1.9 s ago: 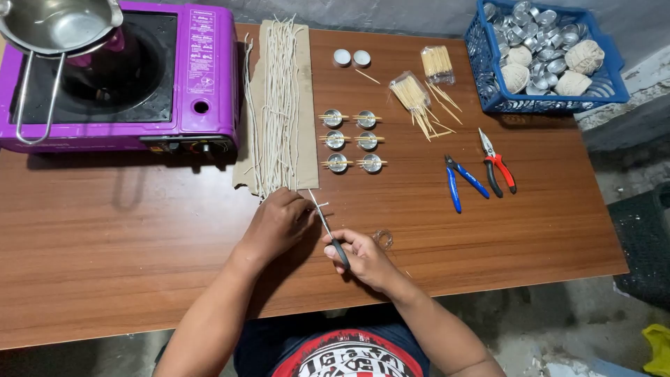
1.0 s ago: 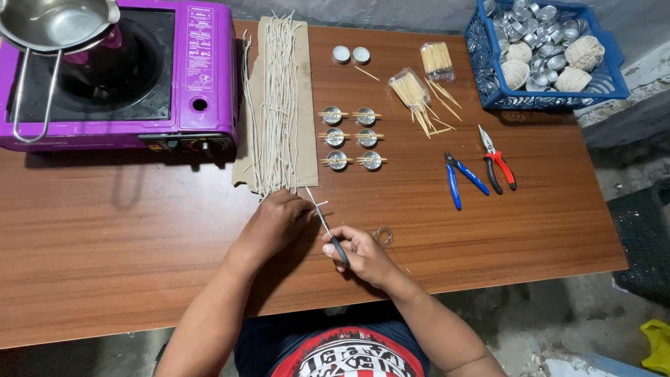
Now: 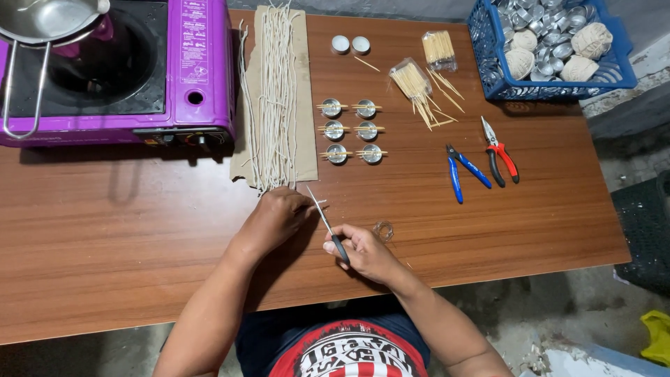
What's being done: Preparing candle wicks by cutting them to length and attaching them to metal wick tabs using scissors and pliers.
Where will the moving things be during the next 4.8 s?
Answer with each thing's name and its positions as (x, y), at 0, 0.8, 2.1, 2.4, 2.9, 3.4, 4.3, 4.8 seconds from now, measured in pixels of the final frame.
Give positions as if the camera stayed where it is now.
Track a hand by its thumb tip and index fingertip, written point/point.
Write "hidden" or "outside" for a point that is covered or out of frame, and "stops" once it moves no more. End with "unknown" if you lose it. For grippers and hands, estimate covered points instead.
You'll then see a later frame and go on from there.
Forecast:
black-handled scissors: (331, 230) (331, 233) (533, 152) (530, 149) (528, 141) (532, 151) stops
length of white wick string: (312, 205) (311, 208) (244, 213) stops
left hand: (310, 211)/(311, 207) (309, 210)/(311, 207) (322, 193)/(315, 194) (325, 198)/(317, 200) (324, 201)/(318, 200) stops
right hand: (325, 248)/(322, 241) (326, 251)/(324, 243) (534, 170)/(539, 159) (531, 167)/(537, 157) (527, 157)/(528, 151) (434, 98)/(432, 95) (426, 98)/(424, 97) (430, 102)/(429, 99)

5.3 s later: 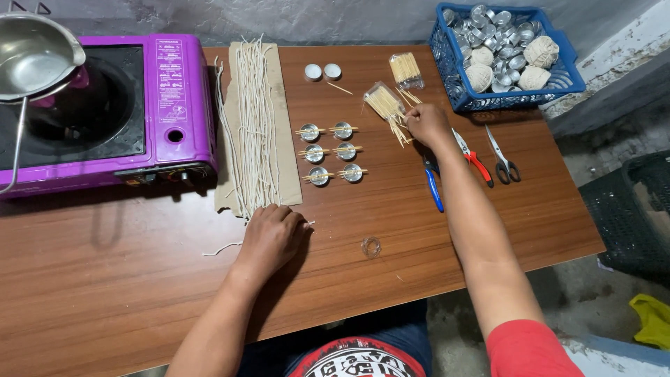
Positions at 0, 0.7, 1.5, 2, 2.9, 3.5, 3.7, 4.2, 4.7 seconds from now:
pair of wooden toothpicks: hidden hidden hidden hidden (414, 128) (413, 124) (426, 126) (345, 201) (340, 215)
open clear packet of toothpicks: (383, 102) (383, 102) (383, 102) (387, 103) (396, 110) stops
left hand: (303, 226)/(299, 222) (305, 226)/(300, 222) (305, 227)/(299, 223) (304, 228)/(297, 224) (304, 227)/(297, 224) (305, 227)/(297, 225) (306, 226)/(302, 220) (326, 211)/(325, 193) (326, 222)/(331, 214)
right hand: (409, 121)/(405, 117) (414, 122)/(411, 121) (398, 121)/(398, 120) (409, 121)/(405, 116) (420, 129)/(419, 126) (419, 122)/(415, 119) (439, 130)/(435, 125) (360, 206)/(356, 204) (349, 217)/(343, 214)

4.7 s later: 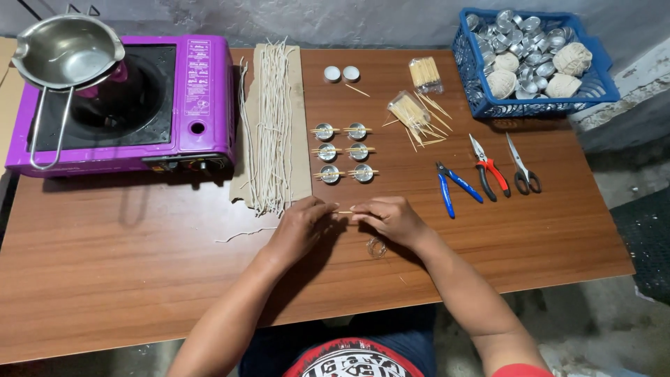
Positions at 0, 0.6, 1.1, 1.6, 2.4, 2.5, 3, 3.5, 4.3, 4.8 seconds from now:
small coil of thin wire: (377, 248) (377, 248) (377, 248) (377, 248) (377, 248) (377, 248) (377, 248) (377, 248) (376, 243) (379, 226)
right hand: (354, 215)/(349, 212) (355, 214)/(350, 209) (356, 218)/(352, 215) (354, 220)/(350, 214) (359, 211)/(356, 207) (357, 211)/(355, 207) (354, 215)/(351, 210) (355, 216)/(352, 211) (372, 244)/(368, 239) (377, 222)/(377, 216)

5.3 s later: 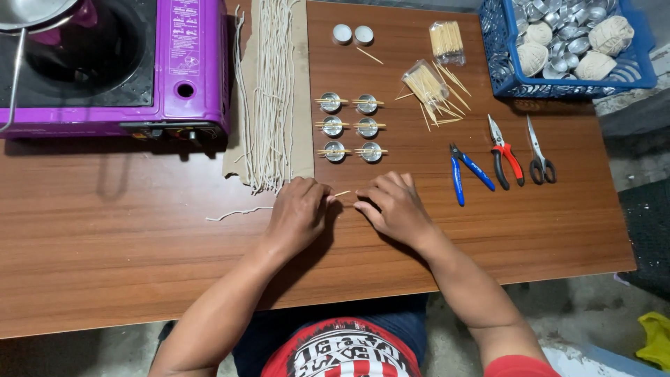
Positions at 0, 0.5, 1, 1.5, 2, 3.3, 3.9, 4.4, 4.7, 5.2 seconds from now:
pair of wooden toothpicks: (338, 195) (339, 193) (338, 192) (339, 195) (342, 199) (347, 201) (352, 204) (356, 211) (357, 216) (355, 205)
small coil of thin wire: hidden hidden hidden (383, 210) (384, 208) (369, 217) (357, 221) (365, 238) (358, 248) (353, 239)
left hand: (331, 200)/(328, 197) (334, 201)/(333, 197) (334, 198)/(331, 196) (335, 201)/(331, 198) (337, 203)/(340, 201) (344, 201)/(347, 200) (350, 210)/(353, 209) (352, 212)/(354, 213) (353, 225)/(354, 226) (351, 207)/(352, 206)
right hand: (357, 206)/(360, 197) (356, 195)/(352, 187) (351, 203)/(355, 202) (388, 227)/(380, 192) (377, 222)/(373, 202) (364, 220)/(362, 210) (367, 217)/(365, 205) (369, 212)/(362, 196) (375, 199)/(370, 186) (360, 205)/(360, 205)

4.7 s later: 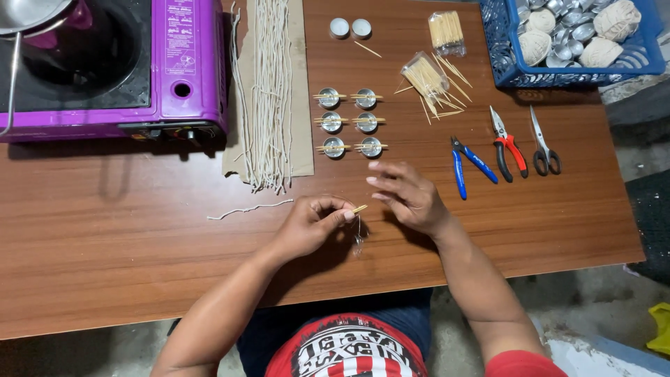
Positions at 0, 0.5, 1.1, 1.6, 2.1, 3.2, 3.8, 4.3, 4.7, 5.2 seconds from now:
pair of wooden toothpicks: (357, 210) (354, 200) (354, 196) (358, 198) (353, 200) (352, 197) (356, 206) (350, 193) stops
small coil of thin wire: (358, 243) (353, 234) (360, 220) hidden hidden hidden (379, 225) (370, 214) stops
left hand: (352, 220)/(354, 221) (350, 202)/(351, 201) (346, 201)/(349, 196) (349, 201)/(351, 198) (348, 200)/(350, 200) (348, 201)/(350, 200) (351, 204)/(354, 203) (342, 196)/(344, 195) stops
right hand: (374, 193)/(368, 181) (359, 200)/(359, 199) (379, 188)/(370, 179) (352, 214)/(356, 194) (360, 201)/(356, 201) (354, 206)/(356, 205) (389, 200)/(386, 198) (378, 193)/(382, 193) (362, 216)/(359, 212) (367, 203)/(366, 197)

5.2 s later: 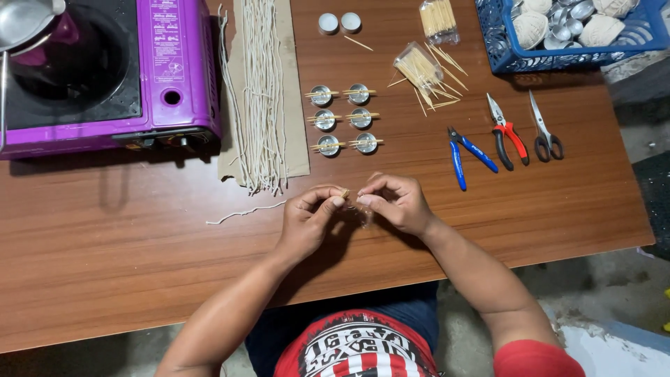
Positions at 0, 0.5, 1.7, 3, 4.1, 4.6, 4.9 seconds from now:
small coil of thin wire: (363, 215) (361, 214) (354, 215) (360, 217) (366, 197) (367, 210) (367, 219)
right hand: (363, 200)/(361, 194) (363, 195)/(365, 191) (365, 205)/(363, 186) (397, 177)/(385, 181) (385, 200)/(381, 193) (358, 211)/(352, 207) (355, 205)/(350, 205)

